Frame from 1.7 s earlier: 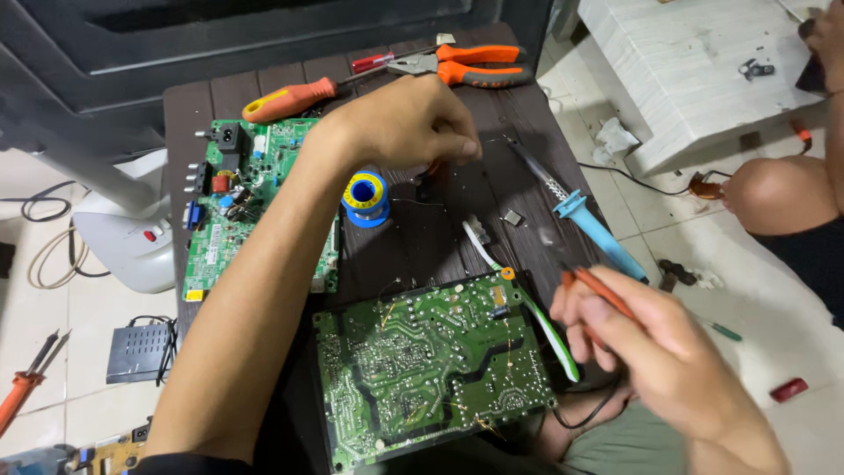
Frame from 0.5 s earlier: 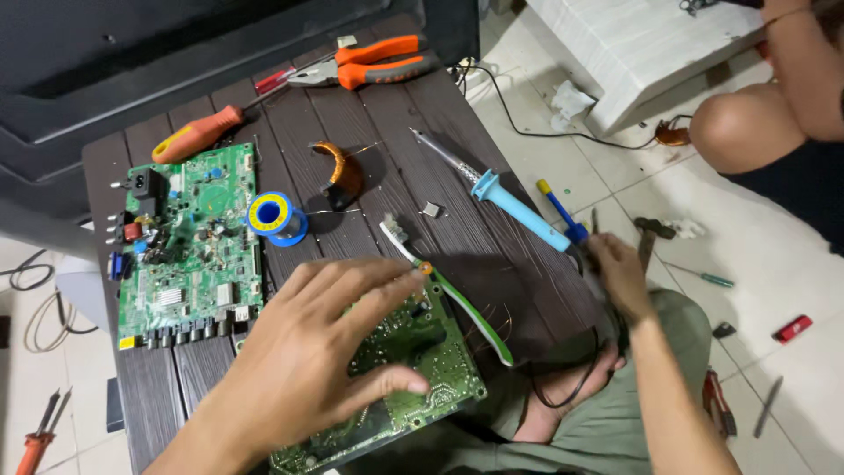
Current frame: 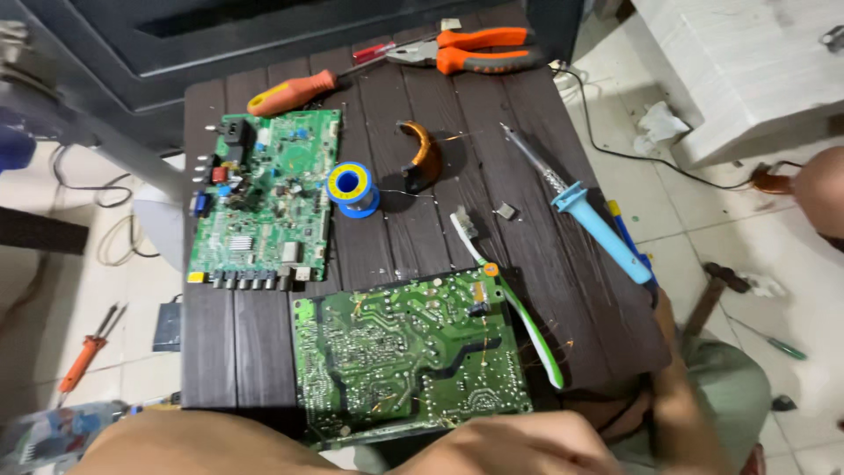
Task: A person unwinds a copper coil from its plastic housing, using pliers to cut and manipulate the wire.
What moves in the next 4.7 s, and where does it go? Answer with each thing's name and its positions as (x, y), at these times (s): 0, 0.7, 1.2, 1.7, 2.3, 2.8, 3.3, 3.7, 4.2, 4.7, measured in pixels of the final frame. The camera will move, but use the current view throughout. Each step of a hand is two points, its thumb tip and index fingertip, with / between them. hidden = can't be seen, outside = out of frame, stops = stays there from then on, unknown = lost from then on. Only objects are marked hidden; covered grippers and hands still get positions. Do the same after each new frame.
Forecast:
thin copper wire strand: hidden hidden (519, 281) (515, 281) (498, 276) (513, 284) (471, 299) (473, 314) (481, 317) (499, 303)
left hand: outside (529, 343)/(530, 339) (462, 276)/(467, 266) (449, 266)/(447, 258) (451, 268)/(447, 259) (468, 294)/(476, 267) (435, 280)/(453, 283) (439, 293)/(454, 291) (476, 329)/(472, 320) (465, 310)/(461, 305)
right hand: (626, 286)/(635, 272) (747, 301)/(752, 303) (574, 303)/(578, 294) (589, 305)/(599, 300) (587, 305)/(585, 284) (560, 306)/(572, 292) (482, 333)/(500, 328) (491, 351)/(505, 343) (488, 312)/(494, 314) (527, 300)/(541, 294)

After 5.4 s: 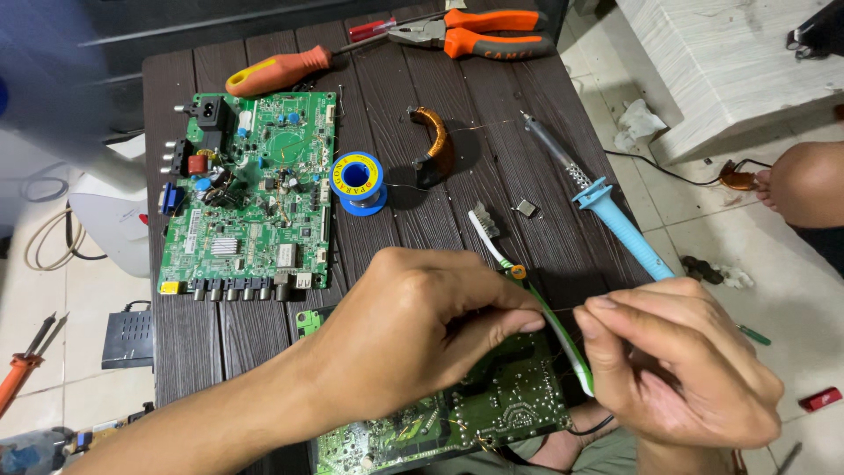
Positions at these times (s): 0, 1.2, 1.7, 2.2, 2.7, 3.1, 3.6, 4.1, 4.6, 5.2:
light blue soldering iron: (595, 195) (595, 195) (594, 195) (720, 205) (729, 248) (679, 285) (666, 283) stops
thin copper wire strand: (563, 309) (473, 264) (476, 266) stops
left hand: (539, 326)/(531, 315) (448, 261)/(444, 268) (446, 264)/(457, 262) (427, 254)/(418, 271) (436, 253)/(419, 267) (450, 258)/(434, 265) (454, 257)/(436, 265) (459, 258)/(439, 261) stops
right hand: (593, 300)/(602, 302) (659, 253)/(667, 254) (610, 224)/(616, 211) (738, 279)/(721, 265) (782, 264)/(750, 277) (756, 326)/(732, 311) (746, 323)/(732, 304) (748, 313)/(733, 315) (750, 325)/(731, 316) (742, 337)/(735, 325)

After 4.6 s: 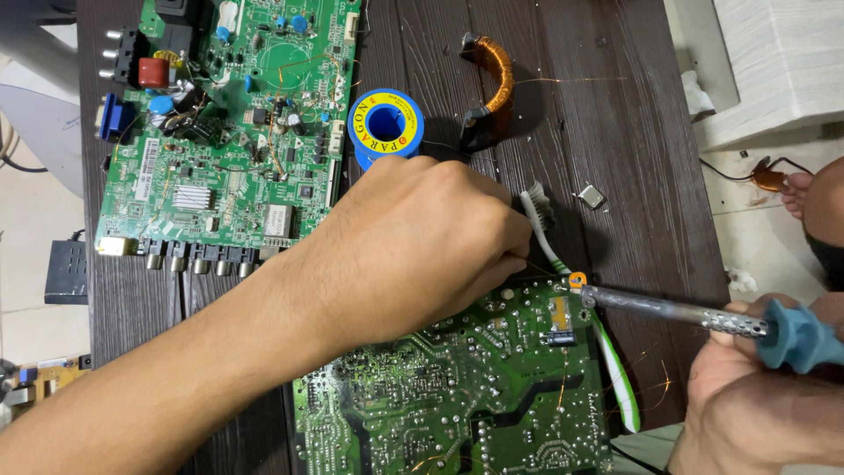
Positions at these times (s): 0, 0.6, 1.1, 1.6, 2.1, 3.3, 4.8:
right hand: outside/(810, 361) outside/(815, 374) outside/(816, 367) outside/(803, 363) outside/(807, 361) outside/(801, 354) outside/(790, 361)

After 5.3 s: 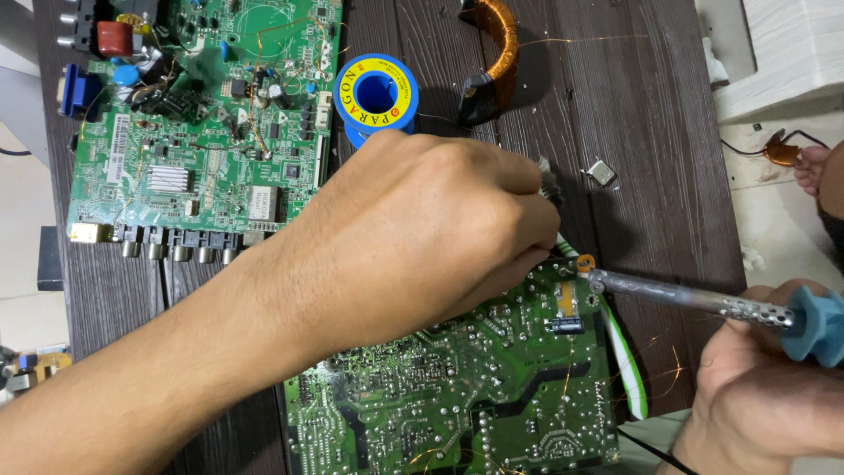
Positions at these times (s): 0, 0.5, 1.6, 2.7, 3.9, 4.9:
left hand: (534, 239)/(483, 246) (532, 241)/(483, 245) (532, 234)/(481, 243) (535, 234)/(482, 242) (518, 229)/(475, 242) (507, 232)/(473, 240)

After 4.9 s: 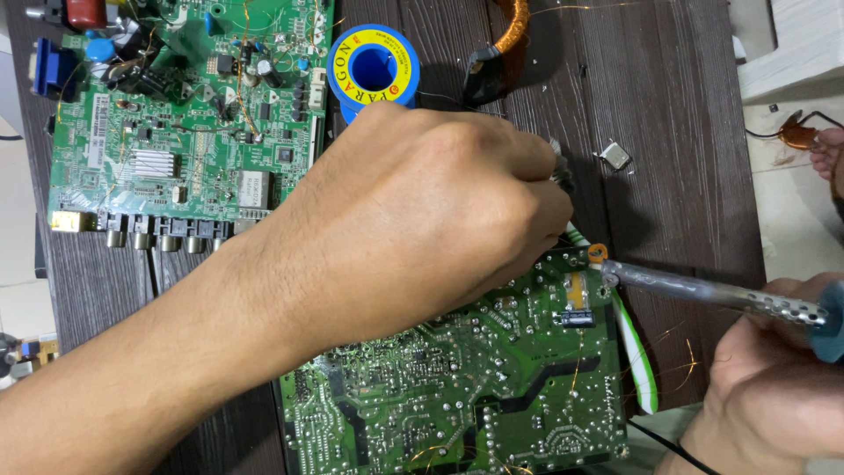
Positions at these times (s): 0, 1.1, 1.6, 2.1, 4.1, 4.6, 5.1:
right hand: outside/(835, 360) outside/(830, 357) outside/(830, 355) (837, 312)/(834, 352) outside/(829, 339) outside/(830, 351) outside/(831, 357)

